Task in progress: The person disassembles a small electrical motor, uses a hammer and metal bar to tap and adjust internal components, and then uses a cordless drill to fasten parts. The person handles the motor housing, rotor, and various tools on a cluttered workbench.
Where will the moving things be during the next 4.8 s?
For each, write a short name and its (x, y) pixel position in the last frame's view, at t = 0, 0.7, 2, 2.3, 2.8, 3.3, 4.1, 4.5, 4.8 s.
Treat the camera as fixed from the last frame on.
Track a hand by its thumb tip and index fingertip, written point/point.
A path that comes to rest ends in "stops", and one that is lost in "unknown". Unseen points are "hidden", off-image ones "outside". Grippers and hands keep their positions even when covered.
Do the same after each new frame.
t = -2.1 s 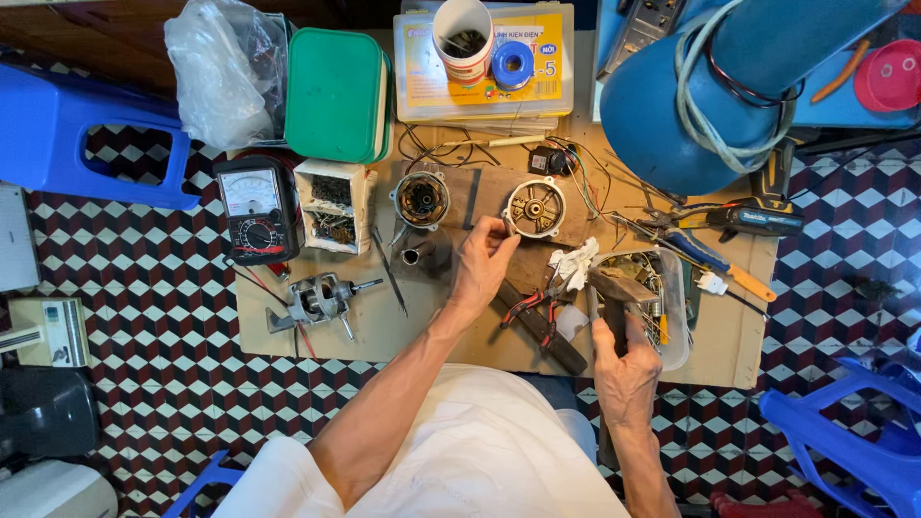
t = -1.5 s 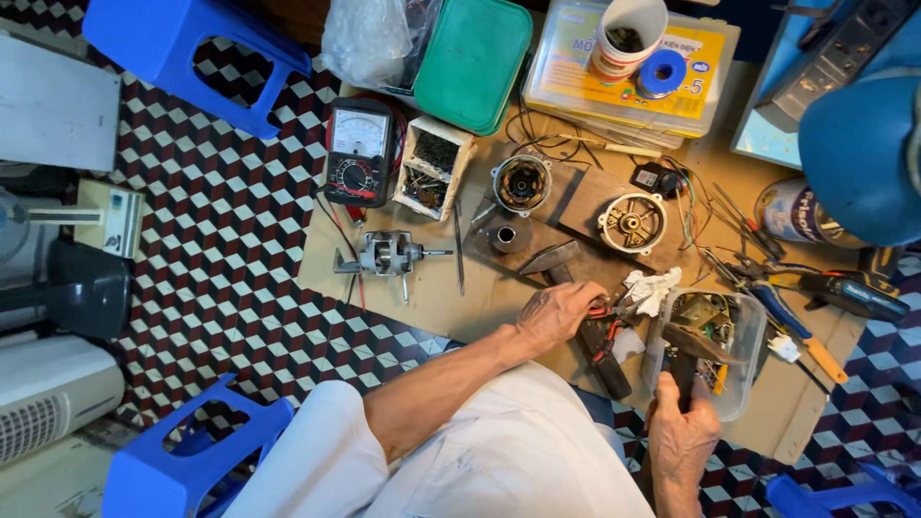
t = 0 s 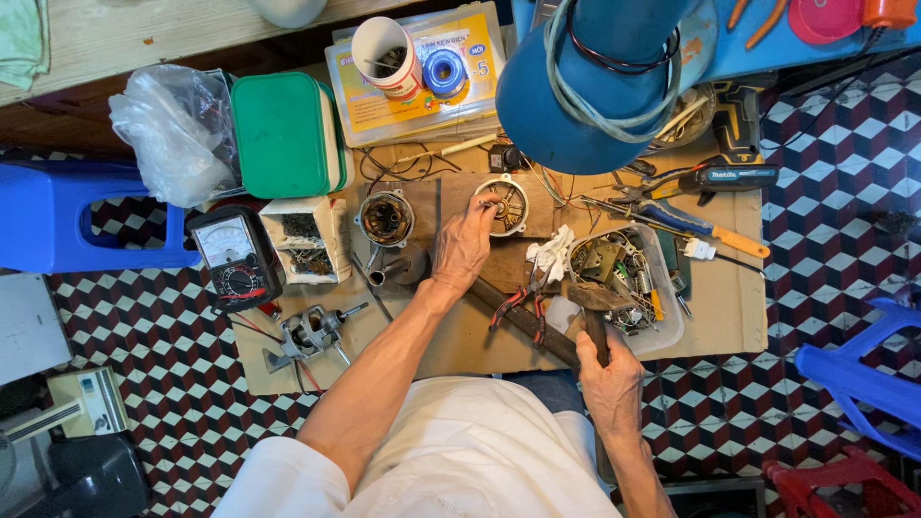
large hammer with long brown wooden handle: (596, 334) (593, 334) (613, 328) (615, 332) (613, 336) (597, 321) (588, 331) (587, 335) (602, 363)
thin metal pin: (494, 203) (496, 204) (514, 253) (514, 248) (515, 253) (516, 256) (516, 262) (497, 270) (512, 271)
left hand: (491, 211)/(493, 197) (493, 211)/(493, 200) (511, 259)/(520, 242) (512, 255)/(514, 239) (511, 261)/(515, 247) (504, 259)/(504, 251) (508, 279)/(504, 277) (505, 290)/(508, 286) (522, 298)/(511, 297)
right hand: (583, 335)/(585, 329) (581, 334)/(585, 325) (607, 336)/(615, 331) (606, 339)/(615, 333) (601, 340)/(610, 340) (588, 326)/(600, 315) (574, 325)/(573, 336) (573, 334)/(579, 334) (595, 369)/(608, 354)

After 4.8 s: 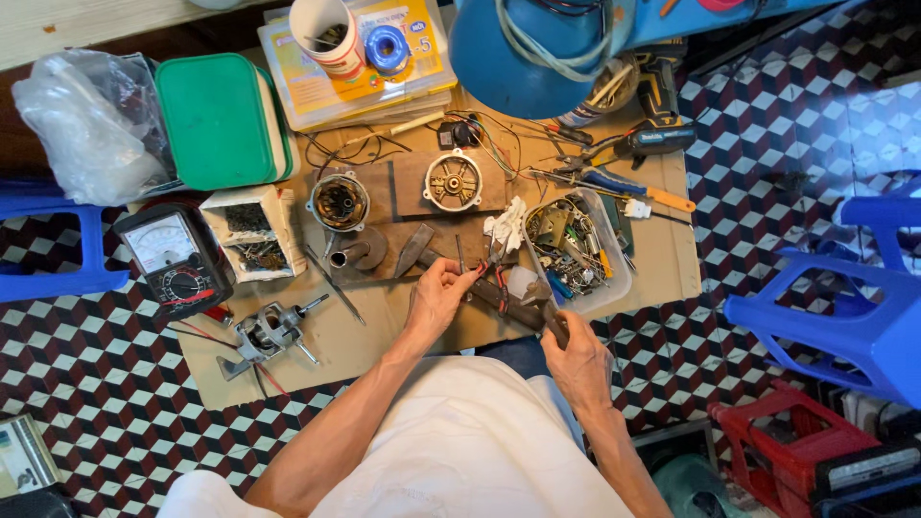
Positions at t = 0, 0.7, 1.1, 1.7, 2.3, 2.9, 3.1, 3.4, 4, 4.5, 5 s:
large hammer with long brown wooden handle: (555, 324) (637, 287) (645, 286) (657, 293) (652, 294) (654, 296) (654, 296) (647, 294) (559, 279) (528, 265) (542, 275)
thin metal pin: (459, 252) (511, 239) (521, 214) hidden hidden hidden hidden hidden hidden hidden hidden
long dark metal nail punch: hidden hidden hidden hidden hidden hidden hidden (558, 240) (405, 234) (420, 239) (448, 233)
left hand: (472, 276)/(462, 278) (514, 257)/(510, 241) (523, 228)/(512, 204) (577, 285)/(565, 248) (563, 271)/(530, 239) (570, 265)/(557, 229) (561, 256)/(557, 216) (560, 267)/(556, 252) (408, 228)/(409, 223) (435, 246)/(433, 246) (465, 232)/(464, 235)
right hand: (550, 330)/(560, 314) (630, 293)/(637, 284) (642, 292)/(643, 286) (653, 301)/(654, 289) (649, 304)/(650, 292) (650, 306)/(651, 295) (648, 306)/(651, 295) (645, 305)/(649, 294) (541, 286)/(551, 264) (522, 238)/(515, 239) (529, 260)/(529, 261)

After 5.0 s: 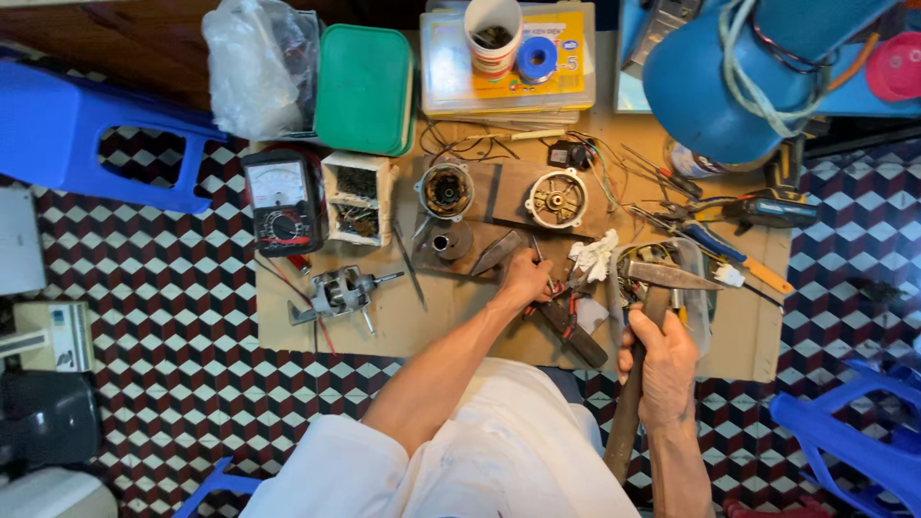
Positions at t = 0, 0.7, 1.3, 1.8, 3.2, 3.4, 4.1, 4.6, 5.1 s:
large hammer with long brown wooden handle: (646, 331) (613, 327) (593, 310) (556, 295) (451, 263) (504, 204) (582, 171) (592, 173) (608, 181)
red-handled pliers: (563, 298) (563, 298) (563, 298) (563, 298) (647, 283) (681, 293) (732, 295) stops
crumpled white rag: (593, 256) (593, 256) (593, 256) (593, 256) (649, 247) (679, 260) (687, 242) stops
long dark metal nail punch: (540, 256) (456, 303) (460, 310) stops
left hand: (553, 259)/(549, 261) (450, 314)/(450, 305) (555, 253)/(571, 257) (512, 273)/(523, 279) (451, 264)/(440, 235) (526, 214)/(513, 183) (592, 188)/(586, 161) (598, 189)/(591, 158) (612, 197)/(605, 181)
right hand: (638, 313)/(634, 313) (594, 312)/(593, 316) (682, 373)/(656, 337) (639, 322)/(617, 299) (622, 305)/(640, 290) (645, 306)/(681, 283) (547, 323)/(558, 306) (555, 338)/(564, 329) (567, 363)/(571, 346)

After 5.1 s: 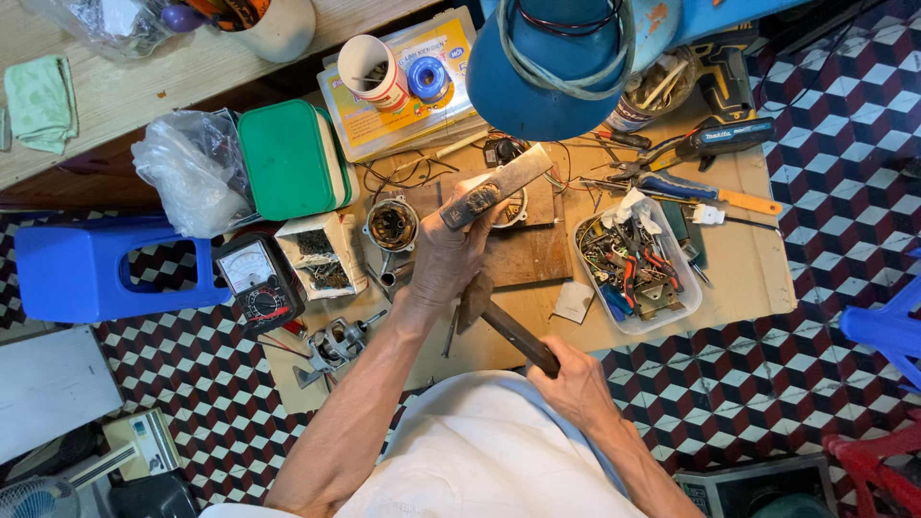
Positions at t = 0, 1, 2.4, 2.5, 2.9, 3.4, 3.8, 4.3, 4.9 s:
large hammer with long brown wooden handle: (494, 191) (478, 200) (493, 194) (481, 199) (489, 193) (480, 198) (488, 179) (457, 192) (475, 186)
hammer with dark handle and tapered head: (515, 334) outside hidden outside (274, 489) (235, 512) hidden (569, 378) (598, 374)
left hand: (502, 205)/(490, 192) (497, 209)/(488, 187) (497, 208)/(489, 189) (499, 211)/(490, 190) (495, 208)/(489, 192) (496, 208)/(486, 189) (488, 198)/(467, 176) (472, 212)/(451, 194) (489, 209)/(474, 191)
right hand: (538, 367)/(540, 349) (547, 303)/(558, 247) (553, 313)/(591, 255) (539, 295)/(554, 257) (546, 309)/(580, 253) (530, 302)/(554, 255) (592, 333)/(618, 286) (605, 370)/(621, 339) (610, 370)/(631, 335)

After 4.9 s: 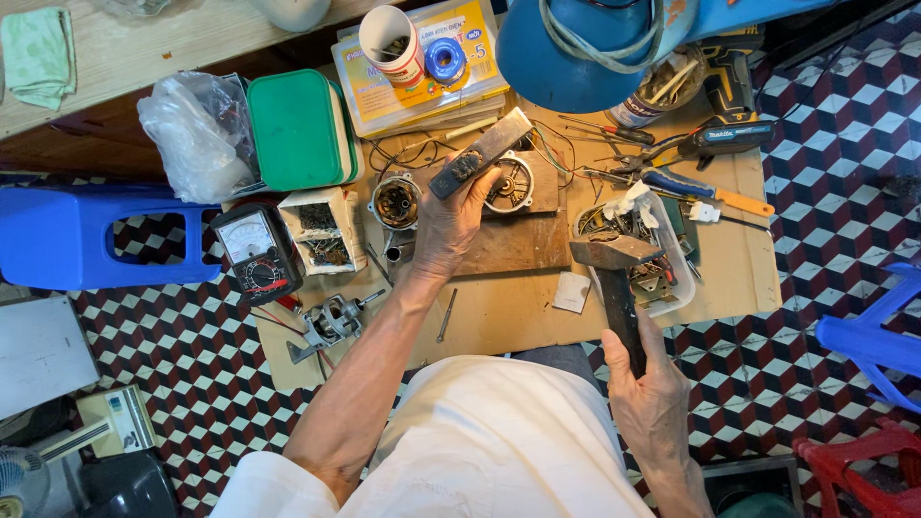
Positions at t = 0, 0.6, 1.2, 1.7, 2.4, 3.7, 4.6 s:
large hammer with long brown wooden handle: (481, 158) (501, 161) (492, 178) (518, 170) (467, 185) (415, 309) (415, 309)
hammer with dark handle and tapered head: (619, 298) (620, 293) (563, 223) (643, 211) (630, 322) (634, 262) (654, 292)
left hand: (495, 179)/(483, 159) (508, 182)/(498, 159) (512, 191)/(509, 174) (508, 189)/(506, 171) (458, 220)/(448, 205) (533, 193)/(501, 156) (477, 158)/(514, 153)
right hand: (607, 339)/(627, 307) (604, 338)/(622, 301) (564, 282)/(582, 231) (577, 275)/(615, 220) (609, 349)/(625, 314) (616, 245)/(634, 225) (530, 166)/(532, 137)

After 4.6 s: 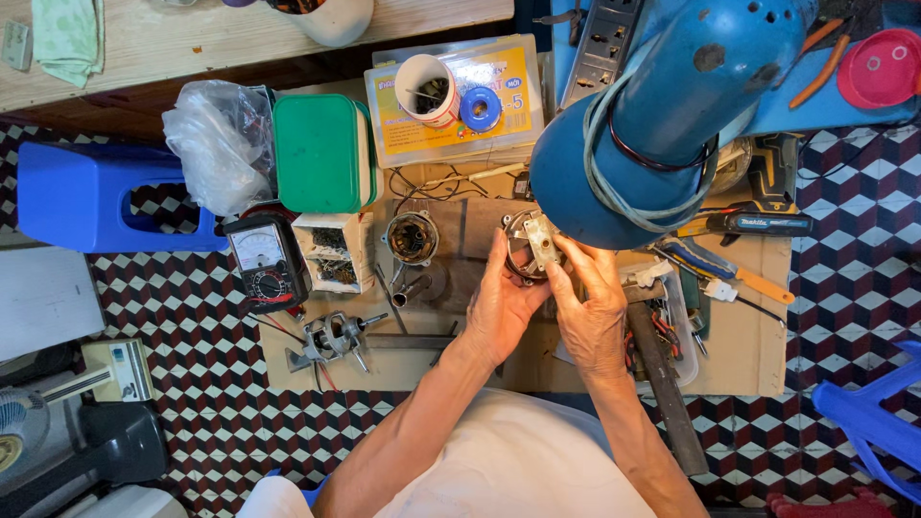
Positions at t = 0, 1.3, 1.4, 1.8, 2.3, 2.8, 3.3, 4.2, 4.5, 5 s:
hammer with dark handle and tapered head: (658, 363) (658, 363) (658, 363) (658, 363) (658, 363) (658, 363) (647, 345) (709, 350) (693, 336) (708, 338)
round silver motor end cover: (530, 245) (522, 249) (520, 249) (516, 260) (506, 324) (495, 362) (481, 350) (485, 374) (519, 390) (520, 379)
red-handled pliers: (659, 324) (659, 324) (659, 324) (659, 324) (659, 324) (659, 324) (659, 324) (659, 324) (659, 324) (631, 310)
left hand: (495, 236)/(535, 232) (488, 241)/(530, 237) (486, 240)/(529, 238) (488, 249)/(532, 249) (537, 348)/(511, 309) (491, 340)/(505, 322) (482, 339)/(482, 324) (477, 358)/(474, 341) (504, 370)/(496, 352) (510, 356)/(502, 342)
right hand: (549, 267)/(556, 236) (541, 285)/(528, 248) (536, 289)/(527, 254) (534, 291)/(546, 270) (565, 335)/(542, 310) (539, 361)/(519, 346) (635, 369)/(663, 352) (691, 355)/(723, 362) (677, 348)/(703, 342) (618, 314)/(635, 298)

